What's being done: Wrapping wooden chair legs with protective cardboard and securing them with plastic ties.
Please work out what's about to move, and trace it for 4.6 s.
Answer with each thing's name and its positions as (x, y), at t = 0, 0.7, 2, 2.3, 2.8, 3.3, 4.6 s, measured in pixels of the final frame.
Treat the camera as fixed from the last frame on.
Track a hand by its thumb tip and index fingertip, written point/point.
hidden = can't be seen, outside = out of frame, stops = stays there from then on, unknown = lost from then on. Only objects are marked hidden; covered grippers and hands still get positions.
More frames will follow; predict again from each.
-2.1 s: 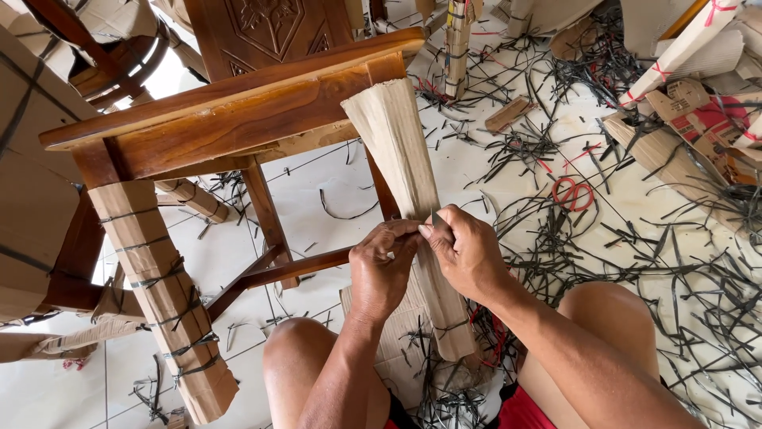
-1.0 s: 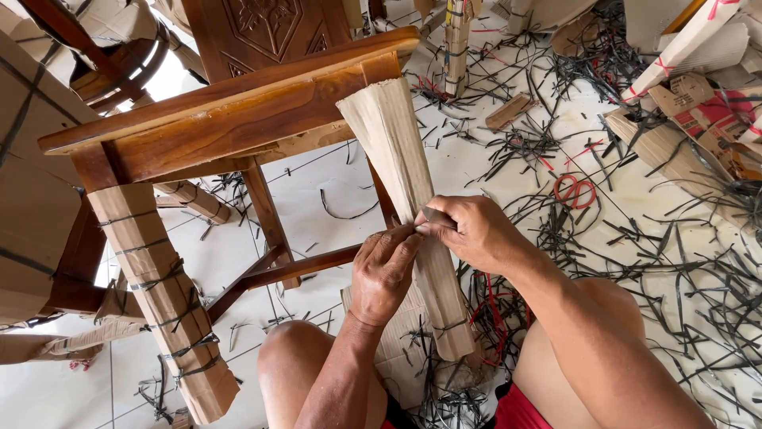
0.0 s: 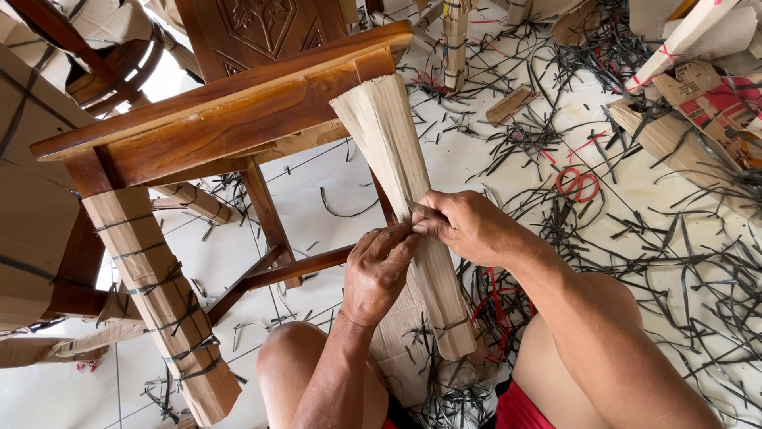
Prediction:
small metal cutter blade: (424, 212) (420, 216) (433, 214) (439, 213) (440, 208) (431, 220) (434, 219)
left hand: (408, 238)/(420, 242) (405, 231)/(405, 235) (411, 235)/(400, 219) (414, 242)/(409, 233) (403, 235)/(400, 239) (399, 226)/(398, 235) (402, 229)/(398, 215)

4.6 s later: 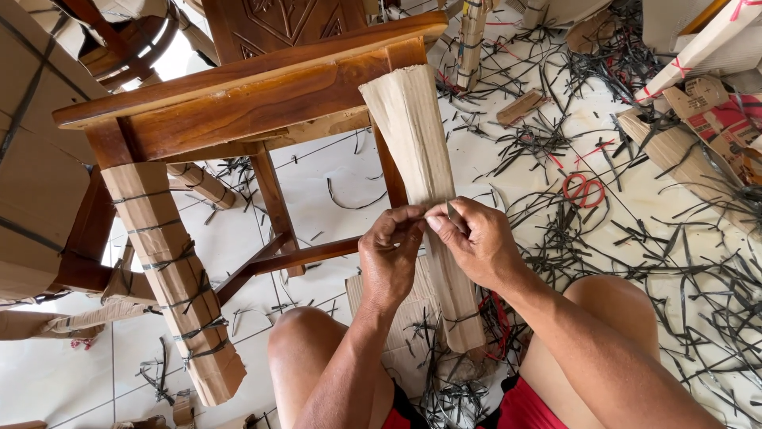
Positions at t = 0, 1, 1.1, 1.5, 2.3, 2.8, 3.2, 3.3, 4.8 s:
small metal cutter blade: (455, 217) (456, 217) (456, 217) (463, 215) (455, 218) (447, 238) (448, 249) (449, 249) (446, 219)
left hand: (423, 224)/(420, 210) (429, 228)/(427, 219) (434, 228)/(431, 218) (428, 222)/(428, 216) (425, 216)/(402, 205) (419, 215)/(401, 203) (415, 215)/(401, 206) (412, 214)/(399, 205) (424, 221)/(424, 220)

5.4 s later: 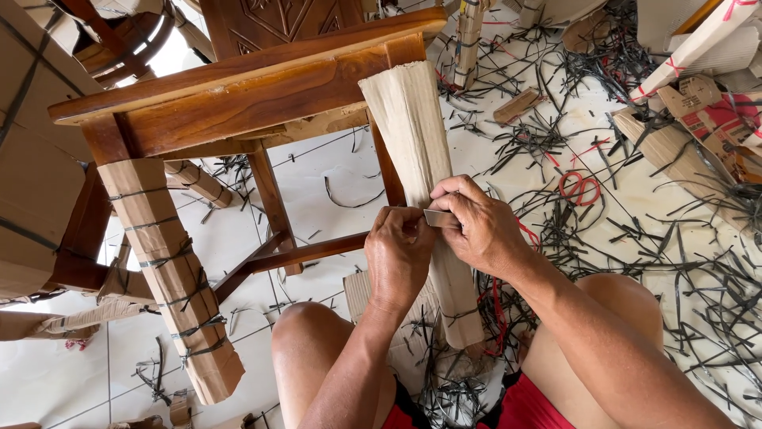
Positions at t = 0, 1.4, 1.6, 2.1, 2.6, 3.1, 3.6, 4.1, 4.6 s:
small metal cutter blade: (441, 218) (457, 224) (458, 223) (448, 219) (453, 212) (480, 200) (468, 206) (456, 205) (459, 202)
left hand: (420, 226)/(420, 222) (425, 221)/(425, 221) (425, 222)/(425, 221) (428, 227)/(427, 223) (421, 226)/(424, 221) (424, 220)/(426, 218) (446, 225)/(423, 230) (438, 228)/(433, 235) (428, 218)/(432, 218)
right hand: (449, 218)/(437, 213) (445, 222)/(445, 220) (442, 224)/(441, 218) (439, 222)/(443, 213) (445, 218)/(443, 211) (458, 207)/(451, 196) (451, 210)/(449, 199) (449, 208)/(457, 201) (449, 208)/(459, 214)

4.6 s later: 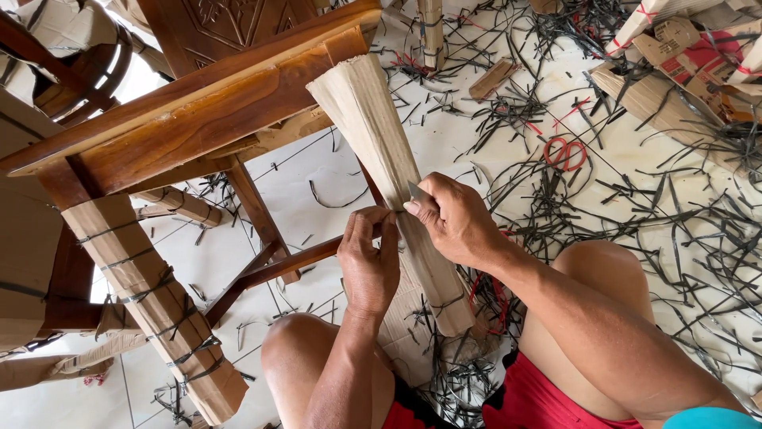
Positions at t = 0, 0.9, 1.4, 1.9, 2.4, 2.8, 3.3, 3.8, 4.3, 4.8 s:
small metal cutter blade: (419, 194) (440, 188) (416, 197) (412, 200) (421, 196) (413, 195) (411, 191) (424, 186) (404, 194) (402, 206)
left hand: (389, 216)/(392, 216) (401, 221)/(401, 220) stops
right hand: (410, 203)/(422, 206) (417, 198)/(415, 203) (415, 212)/(426, 217) (420, 214)/(431, 212) (413, 208)/(425, 202) (415, 210)/(417, 203) (412, 206)/(420, 211) (426, 198)/(426, 200) (413, 213)/(417, 209) (412, 217)/(416, 214)

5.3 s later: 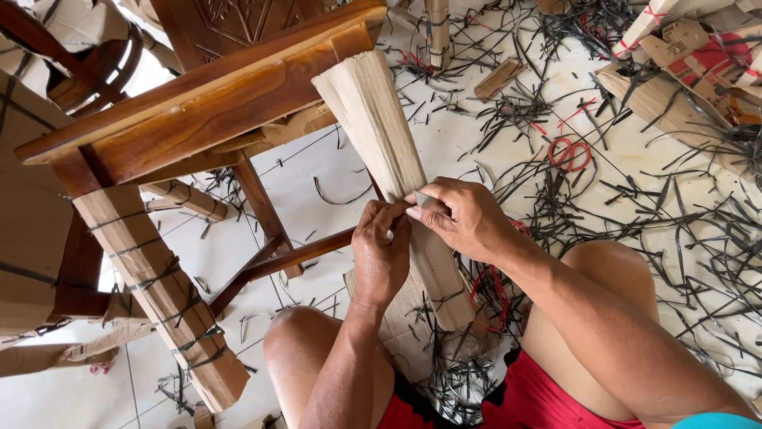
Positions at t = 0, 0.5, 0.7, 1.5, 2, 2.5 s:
small metal cutter blade: (429, 203) (422, 200) (422, 188) (420, 187) (413, 191) (402, 210)
left hand: (406, 215)/(412, 210) (398, 221)/(394, 206) (386, 222)/(389, 211) (399, 220)/(394, 221) (390, 210)/(389, 222) (393, 215)/(374, 213)
right hand: (414, 208)/(416, 201) (409, 203)/(427, 209) (410, 197)/(430, 207) (410, 195)/(431, 207) (407, 200)/(425, 205) (412, 210)/(415, 209)

